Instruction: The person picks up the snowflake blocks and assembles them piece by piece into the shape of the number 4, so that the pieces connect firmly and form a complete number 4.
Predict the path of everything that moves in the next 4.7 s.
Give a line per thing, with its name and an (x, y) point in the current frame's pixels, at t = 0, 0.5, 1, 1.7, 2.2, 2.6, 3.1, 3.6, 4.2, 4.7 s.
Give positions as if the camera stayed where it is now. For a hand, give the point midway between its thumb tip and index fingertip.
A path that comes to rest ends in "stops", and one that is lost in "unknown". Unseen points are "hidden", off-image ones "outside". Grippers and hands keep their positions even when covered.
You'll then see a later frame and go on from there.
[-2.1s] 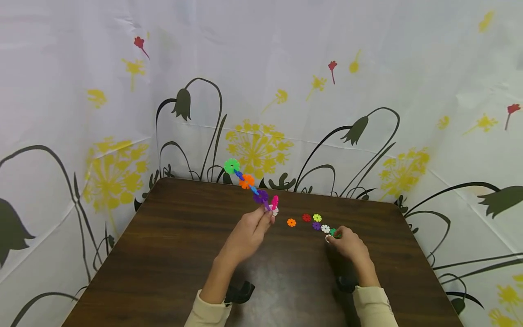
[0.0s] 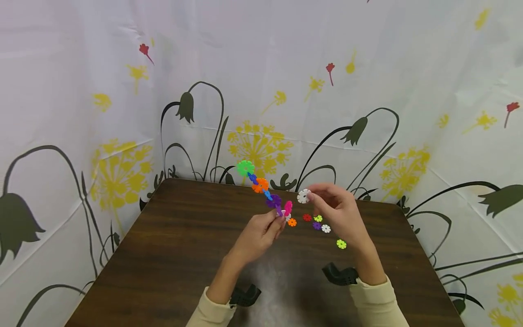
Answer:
multicolored snowflake block assembly: (266, 193) (272, 197) (274, 191) (277, 185) (273, 196) (268, 198) (249, 191) (250, 194) stops
white snowflake block: (303, 196) (297, 202) (297, 199) (297, 198) (291, 211) (288, 210) (271, 198) (273, 200) (267, 197) (269, 197)
orange snowflake block: (292, 223) (292, 223) (292, 223) (292, 223) (292, 223) (292, 223) (292, 223) (288, 228) (285, 191) (275, 187)
left hand: (273, 224) (275, 227) (277, 224) (284, 202) (277, 208) (273, 208) (258, 198) (260, 201) (254, 200) (256, 199)
right hand: (298, 195) (291, 200) (290, 199) (289, 198) (285, 203) (283, 217) (281, 222) (282, 228) (281, 196) (274, 189)

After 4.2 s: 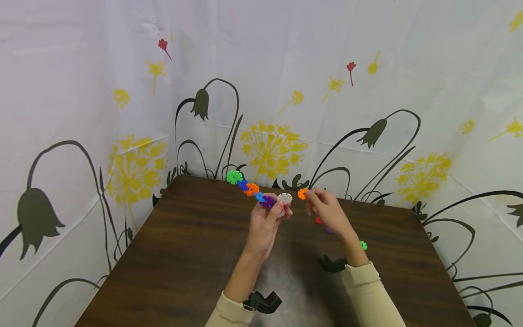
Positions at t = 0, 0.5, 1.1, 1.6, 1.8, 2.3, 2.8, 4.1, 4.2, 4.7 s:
white snowflake block: (284, 199) (286, 199) (284, 201) (282, 204) (282, 206) (277, 201) (273, 202) (274, 200) (277, 202) (284, 202)
orange snowflake block: (303, 193) (297, 190) (291, 195) (291, 200) (293, 200) (290, 196) (286, 197) (291, 197) (294, 198) (305, 200)
red snowflake block: (319, 221) (319, 221) (319, 221) (319, 221) (319, 221) (319, 221) (319, 221) (318, 225) (318, 222) (321, 199)
right hand: (296, 198) (291, 191) (286, 199) (283, 203) (283, 202) (301, 202) (305, 214) (307, 222) (305, 219) (303, 198)

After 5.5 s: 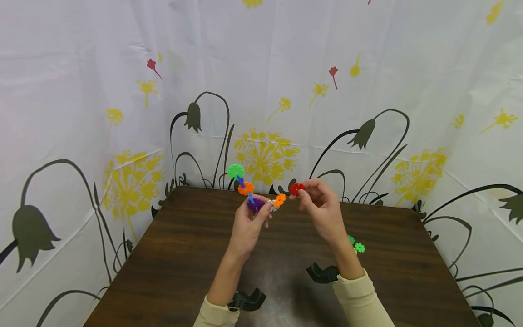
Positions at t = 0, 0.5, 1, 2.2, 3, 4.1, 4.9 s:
multicolored snowflake block assembly: (251, 197) (252, 197) (256, 197) (242, 205) (243, 205) (252, 210) (257, 213)
white snowflake block: (273, 205) (275, 206) (277, 210) (267, 212) (269, 209) (274, 216) (274, 215)
red snowflake block: (297, 190) (292, 192) (291, 196) (271, 198) (272, 192) (285, 205) (285, 204)
purple snowflake block: (324, 232) (324, 232) (324, 232) (324, 232) (321, 235) (296, 198) (294, 197)
left hand: (261, 203) (262, 203) (265, 207) (255, 207) (255, 206) (263, 212) (265, 213)
right hand: (288, 190) (284, 191) (285, 195) (314, 222) (311, 232) (292, 200) (290, 200)

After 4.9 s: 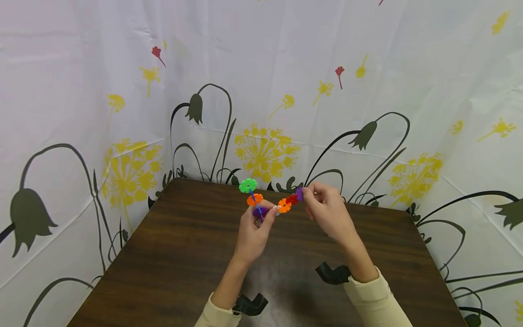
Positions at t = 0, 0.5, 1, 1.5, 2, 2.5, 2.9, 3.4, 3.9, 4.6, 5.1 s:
multicolored snowflake block assembly: (259, 208) (259, 205) (240, 198) (239, 200) (238, 199) (246, 203) (258, 200) (261, 202) (260, 202) (271, 210) (265, 209)
white snowflake block: (276, 211) (276, 207) (264, 200) (263, 201) (264, 203) (271, 209) (284, 209) (286, 212) (286, 214) hidden hidden
orange snowflake block: (284, 205) (284, 202) (268, 193) (265, 193) (266, 196) (275, 201) (288, 202) (291, 206) (291, 207) (293, 217) (289, 212)
red snowflake block: (292, 200) (291, 196) (272, 185) (269, 185) (271, 188) (281, 195) (296, 196) (299, 199) (299, 200) (299, 208) (294, 206)
purple snowflake block: (299, 193) (298, 191) (279, 177) (274, 176) (277, 180) (287, 188) (305, 190) (310, 193) (309, 195) (307, 203) (302, 201)
yellow snowflake block: (323, 222) (323, 222) (323, 222) (323, 222) (322, 222) (318, 203) (326, 184) (324, 189) (321, 188) (316, 197) (313, 196)
left hand: (267, 208) (266, 205) (252, 197) (250, 198) (249, 199) (257, 205) (270, 204) (273, 207) (273, 208) (281, 209) (277, 206)
right hand: (293, 197) (291, 194) (306, 194) (317, 217) (312, 222) (309, 205) (315, 185) (313, 187) (309, 187) (302, 196) (298, 194)

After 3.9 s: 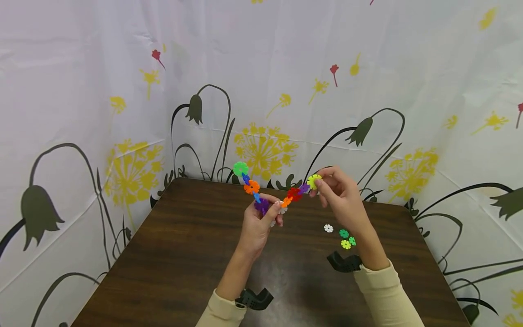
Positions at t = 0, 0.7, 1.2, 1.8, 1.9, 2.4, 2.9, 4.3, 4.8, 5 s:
multicolored snowflake block assembly: (257, 197) (268, 205) (262, 204) (256, 205) (255, 203) (259, 204) (257, 202) (234, 205) (244, 208) (245, 209)
white snowflake block: (282, 208) hidden hidden hidden hidden hidden hidden (253, 207) (264, 212) (264, 212)
orange snowflake block: (287, 202) (289, 211) (285, 206) (279, 205) (280, 203) (282, 205) (280, 205) (255, 198) (265, 203) (266, 205)
red snowflake block: (294, 194) (295, 203) (290, 200) (285, 200) (285, 199) (288, 200) (285, 198) (256, 189) (268, 195) (270, 196)
purple snowflake block: (304, 189) (302, 197) (297, 196) (295, 197) (294, 197) (297, 196) (293, 192) (259, 180) (272, 189) (273, 190)
yellow snowflake block: (314, 182) (310, 189) (307, 189) (302, 190) (303, 190) (303, 188) (300, 182) (258, 168) (272, 175) (274, 177)
white snowflake block: (328, 228) (328, 228) (328, 228) (328, 228) (328, 228) (328, 228) (328, 228) (301, 207) (284, 198) (283, 198)
left hand: (270, 203) (278, 204) (274, 201) (271, 199) (270, 199) (273, 200) (269, 198) (243, 191) (256, 196) (257, 196)
right hand: (304, 182) (297, 190) (293, 189) (291, 191) (291, 191) (292, 189) (305, 183) (295, 211) (281, 203) (279, 202)

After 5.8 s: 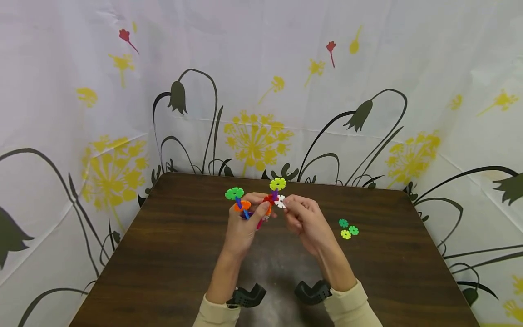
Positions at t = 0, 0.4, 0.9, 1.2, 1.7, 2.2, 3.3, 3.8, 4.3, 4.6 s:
multicolored snowflake block assembly: (247, 213) (241, 208) (241, 206) (242, 205) (242, 205) (246, 204) (259, 207) (258, 206) (253, 205) (246, 205)
white snowflake block: (261, 213) (261, 213) (261, 214) (261, 214) (263, 214) (268, 212) (280, 215) (279, 214) (275, 212) (266, 213)
orange snowflake block: (269, 209) (263, 204) (263, 204) (264, 203) (266, 203) (271, 202) (283, 203) (282, 204) (276, 202) (268, 203)
red snowflake block: (269, 200) (265, 194) (265, 193) (267, 193) (270, 193) (275, 190) (285, 192) (286, 193) (279, 191) (273, 192)
purple snowflake block: (275, 194) (268, 186) (268, 185) (270, 186) (274, 185) (280, 184) (291, 184) (291, 185) (283, 182) (278, 185)
yellow snowflake block: (278, 184) (272, 176) (271, 175) (274, 175) (279, 176) (286, 174) (294, 174) (295, 174) (287, 171) (282, 174)
white snowflake block: (280, 202) (276, 197) (276, 198) (278, 199) (280, 200) (286, 199) (298, 199) (297, 199) (292, 196) (282, 199)
yellow snowflake block: (346, 234) (346, 234) (346, 234) (347, 237) (341, 237) (341, 214) (325, 214) (321, 212) (318, 205) (298, 207)
left hand: (259, 201) (252, 195) (252, 196) (252, 195) (254, 195) (260, 193) (271, 195) (271, 196) (265, 194) (257, 194)
right hand: (275, 206) (304, 203) (333, 232) (333, 235) (329, 231) (324, 207) (300, 203) (297, 204) (291, 201) (313, 206)

